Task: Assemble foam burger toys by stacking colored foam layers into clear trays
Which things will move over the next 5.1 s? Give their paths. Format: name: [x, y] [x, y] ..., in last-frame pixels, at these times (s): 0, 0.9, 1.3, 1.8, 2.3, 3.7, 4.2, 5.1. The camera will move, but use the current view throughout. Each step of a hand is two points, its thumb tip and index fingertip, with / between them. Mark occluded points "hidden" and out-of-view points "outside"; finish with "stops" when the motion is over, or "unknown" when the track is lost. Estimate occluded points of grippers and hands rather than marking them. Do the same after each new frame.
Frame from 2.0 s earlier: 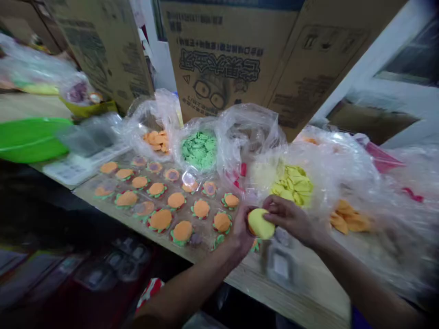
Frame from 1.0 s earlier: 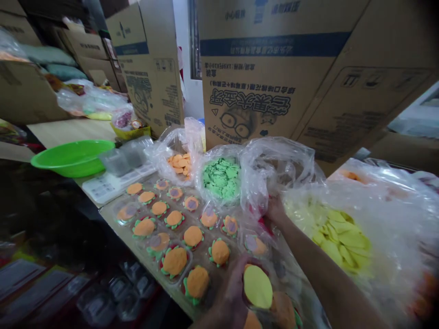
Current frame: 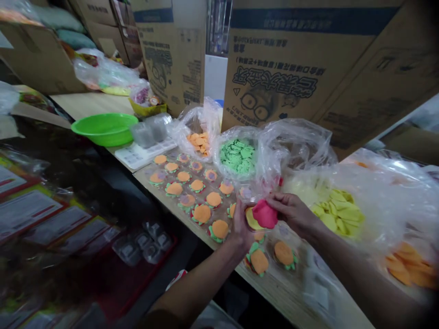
clear plastic burger tray: [257, 218] [225, 208] [212, 205] [205, 190] [205, 184] [180, 182] [177, 174] [207, 194]
red foam slice: [265, 214] [216, 209] [210, 204] [205, 188] [205, 183] hidden hidden hidden
green foam lettuce: hidden hidden hidden hidden [231, 152] [180, 180] [177, 173] [200, 197]
right hand: [266, 200]/[266, 206] [220, 213]/[210, 203] [206, 206]/[200, 201] [234, 154]/[233, 152] [229, 149]/[231, 146] [181, 181]/[176, 178] [199, 146]/[198, 144] [207, 183]/[207, 184]

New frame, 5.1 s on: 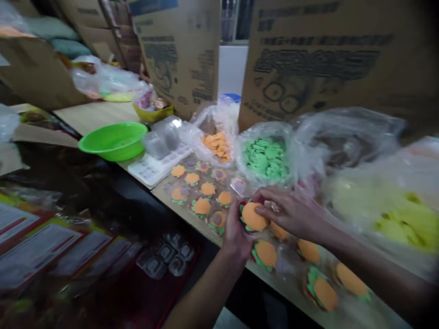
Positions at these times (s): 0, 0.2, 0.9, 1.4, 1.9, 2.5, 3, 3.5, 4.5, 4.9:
clear plastic burger tray: [253, 219] [270, 244] [343, 245] [326, 236] stops
green foam lettuce: [246, 224] [270, 253] hidden hidden hidden hidden hidden hidden hidden hidden
orange foam top bun: [254, 216] [271, 241] [344, 244] [328, 236] stops
clear plastic burger tray: hidden hidden outside outside outside outside outside outside [438, 325] outside
orange foam bottom bun: hidden hidden hidden hidden hidden hidden hidden outside [412, 314] [382, 308]
yellow foam slice: hidden hidden hidden hidden hidden hidden hidden hidden [438, 323] [409, 323]
left hand: [237, 196]/[249, 200] [257, 225]/[274, 227] [364, 301]/[363, 291] [376, 305]/[375, 302] outside outside outside [417, 278]/outside [389, 266]/[428, 287] [386, 277]/[391, 285]
right hand: [256, 209]/[254, 209] [290, 244]/[283, 231] [367, 275]/[351, 235] [392, 268]/[381, 251] outside/[436, 303] outside unknown

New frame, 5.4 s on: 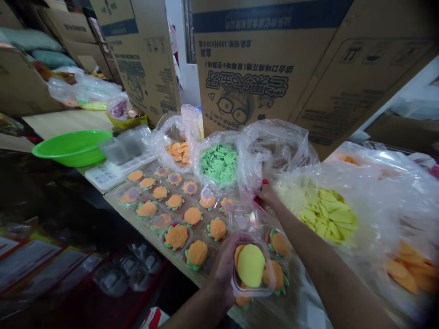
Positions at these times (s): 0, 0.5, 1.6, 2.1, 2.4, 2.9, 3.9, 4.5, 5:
clear plastic burger tray: [252, 269] [227, 245] [171, 215] [172, 208] [177, 204] [165, 209] [149, 206] [163, 204] [188, 237]
orange foam bottom bun: [239, 258] [217, 238] hidden hidden hidden hidden hidden hidden hidden
yellow foam slice: [251, 265] [228, 241] hidden hidden hidden hidden hidden hidden hidden
red foam slice: hidden [267, 192] [173, 213] [173, 206] [177, 203] [160, 213] hidden hidden hidden
green foam lettuce: hidden hidden hidden hidden [206, 171] [162, 205] [146, 203] [159, 200] [179, 247]
orange foam top bun: hidden hidden hidden hidden hidden hidden [185, 159] [169, 183] [190, 232]
left hand: [243, 235]/[249, 240] [221, 215]/[229, 221] [161, 197]/[171, 200] [161, 191]/[172, 195] [166, 188]/[176, 193] [147, 191]/[164, 193] [131, 194]/[143, 193] [143, 190]/[156, 191] [167, 216]/[180, 219]
right hand: [253, 187]/[256, 190] [271, 187]/[275, 183] [198, 180]/[196, 180] [218, 173]/[218, 173] [206, 166]/[209, 165] [161, 196]/[163, 196] [183, 158]/[182, 157] [157, 176]/[163, 172] [181, 227]/[181, 225]

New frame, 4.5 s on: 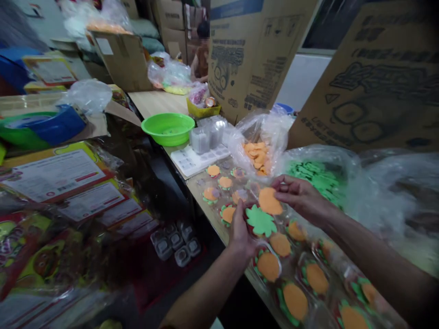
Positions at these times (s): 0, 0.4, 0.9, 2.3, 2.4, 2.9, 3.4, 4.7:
clear plastic burger tray: [259, 224] [300, 286] outside outside stops
green foam lettuce: [261, 220] [304, 308] outside hidden hidden hidden hidden hidden
orange foam top bun: [270, 201] [305, 284] outside outside stops
left hand: [242, 200]/[255, 206] [281, 252]/[306, 268] outside outside outside unknown
right hand: [273, 196]/[272, 188] [329, 294]/[316, 283] outside outside outside unknown

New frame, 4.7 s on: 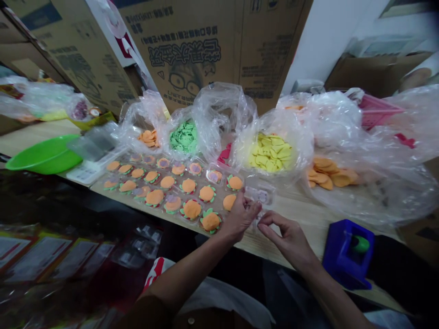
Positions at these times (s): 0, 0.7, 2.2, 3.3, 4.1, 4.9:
clear plastic burger tray: [257, 208] [237, 201] [259, 205] [237, 194] [238, 196] [199, 191]
orange foam bottom bun: hidden hidden [314, 181] [241, 198] [242, 197] hidden
yellow foam slice: hidden hidden hidden hidden [269, 163] [206, 192]
left hand: [261, 202]/[255, 194] [236, 185]/[238, 181] [252, 182]/[263, 188] [228, 179]/[242, 181] [229, 177]/[242, 181] [193, 174]/[208, 175]
right hand: [259, 224]/[261, 232] [303, 186]/[307, 189] [312, 179]/[315, 178] [268, 167]/[274, 165] [274, 159]/[273, 158] [224, 156]/[226, 157]

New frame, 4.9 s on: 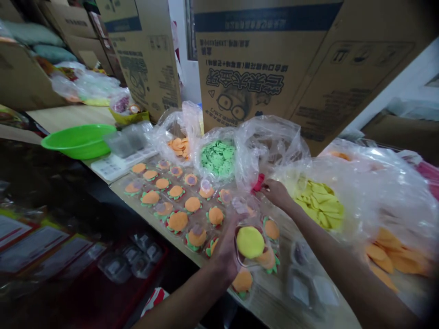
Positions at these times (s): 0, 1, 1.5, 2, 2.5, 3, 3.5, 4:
clear plastic burger tray: [250, 245] [226, 217] [201, 211] [183, 199] [184, 197] [176, 202] [161, 203] [148, 193]
red foam slice: [259, 184] [224, 214] [200, 210] [184, 198] [184, 195] [173, 209] hidden hidden
green foam lettuce: hidden hidden hidden hidden [215, 155] [171, 196] [158, 200] [148, 191]
left hand: [238, 213]/[252, 217] [212, 197]/[226, 199] [189, 193]/[201, 192] [173, 183]/[184, 183] [173, 182]/[183, 182] [162, 187]/[174, 186] [148, 185]/[160, 182] [138, 180]/[147, 180]
right hand: [261, 191]/[261, 192] [229, 202]/[227, 203] [202, 195]/[199, 199] unknown

